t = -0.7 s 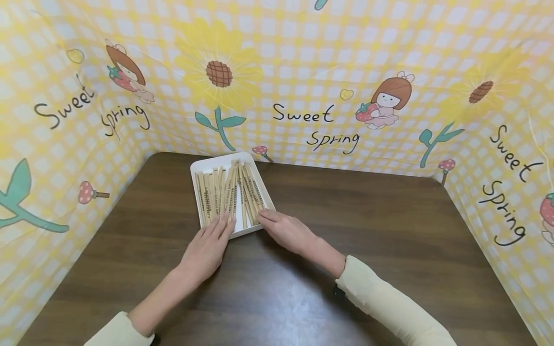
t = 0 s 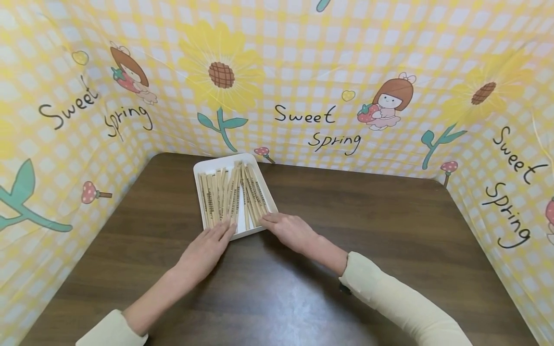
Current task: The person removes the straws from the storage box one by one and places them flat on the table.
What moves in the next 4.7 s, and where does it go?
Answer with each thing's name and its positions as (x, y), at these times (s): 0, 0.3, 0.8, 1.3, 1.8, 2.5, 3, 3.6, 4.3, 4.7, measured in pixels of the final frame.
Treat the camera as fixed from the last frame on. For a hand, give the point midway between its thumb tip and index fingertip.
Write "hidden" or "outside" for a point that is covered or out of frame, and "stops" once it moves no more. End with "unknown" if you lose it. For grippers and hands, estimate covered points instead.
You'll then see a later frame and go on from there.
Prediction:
white rectangular tray: (235, 197) (238, 197) (247, 199) (260, 200) (272, 202) (284, 204) (293, 205) (304, 205) (313, 206) (318, 207)
left hand: (220, 234) (223, 235) (229, 236) (239, 238) (249, 240) (260, 239) (268, 238) (279, 238) (287, 238) (291, 238)
right hand: (257, 222) (260, 224) (268, 227) (278, 231) (288, 234) (300, 238) (309, 239) (317, 241) (326, 242) (331, 243)

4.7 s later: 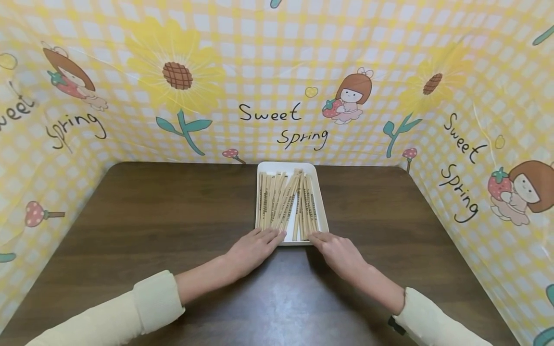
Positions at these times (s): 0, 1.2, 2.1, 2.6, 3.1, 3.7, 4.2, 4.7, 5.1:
paper-wrapped straw: hidden hidden hidden (301, 207) (297, 206) (296, 204) (299, 200) (305, 199) (320, 200)
right hand: (306, 238) (301, 220) (297, 196) (292, 196) (286, 199) (286, 197) (289, 195) (296, 192) (307, 188)

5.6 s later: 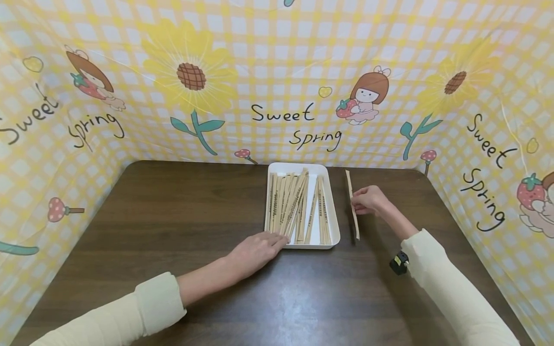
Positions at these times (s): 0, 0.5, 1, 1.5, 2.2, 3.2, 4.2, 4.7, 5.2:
paper-wrapped straw: (312, 210) (312, 210) (312, 210) (312, 210) (312, 210) (311, 209) (310, 208) (323, 204) (348, 202)
right hand: (342, 199) (349, 205) (351, 206) (350, 200) (314, 191) (302, 200) (304, 200) (311, 189) (336, 190)

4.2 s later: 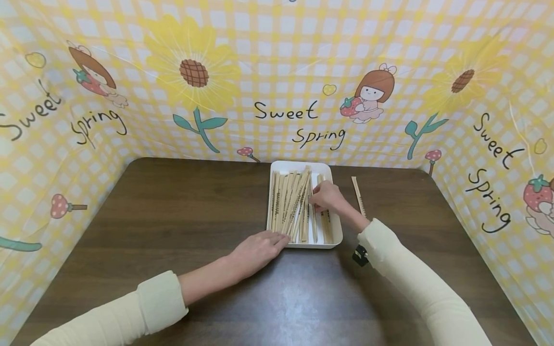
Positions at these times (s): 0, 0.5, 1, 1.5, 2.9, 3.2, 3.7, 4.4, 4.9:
paper-wrapped straw: (313, 207) (326, 203) (351, 202) (364, 208) stops
right hand: (307, 199) (314, 188) (339, 189) (352, 198) (352, 198) (345, 189) (323, 185) (307, 193) (306, 195)

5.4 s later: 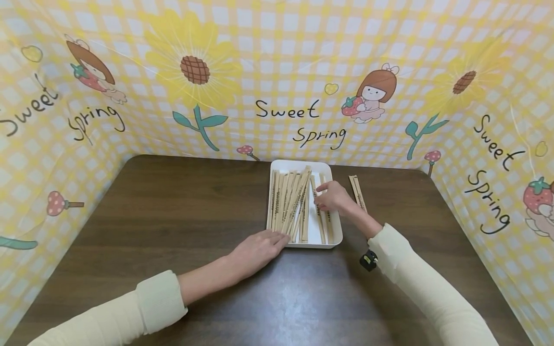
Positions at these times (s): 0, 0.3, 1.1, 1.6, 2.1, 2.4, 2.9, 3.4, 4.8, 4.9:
paper-wrapped straw: (318, 209) (314, 208) (314, 208) (323, 203) (344, 201) (356, 204) (365, 207) stops
right hand: (306, 195) (305, 197) (309, 201) (312, 193) (333, 187) (343, 192) (354, 196) (355, 197) (333, 186) (330, 184)

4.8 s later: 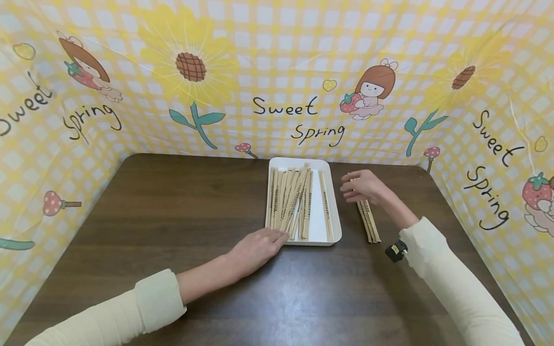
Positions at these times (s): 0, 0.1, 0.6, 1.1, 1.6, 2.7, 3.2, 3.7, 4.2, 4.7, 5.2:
paper-wrapped straw: (326, 205) (326, 205) (326, 205) (326, 205) (319, 206) (315, 206) (320, 202) (340, 196) (365, 201) (370, 205) (372, 207)
right hand: (332, 183) (328, 182) (310, 189) (306, 192) (308, 187) (307, 199) (312, 193) (330, 186) (357, 192) (360, 194) (362, 196)

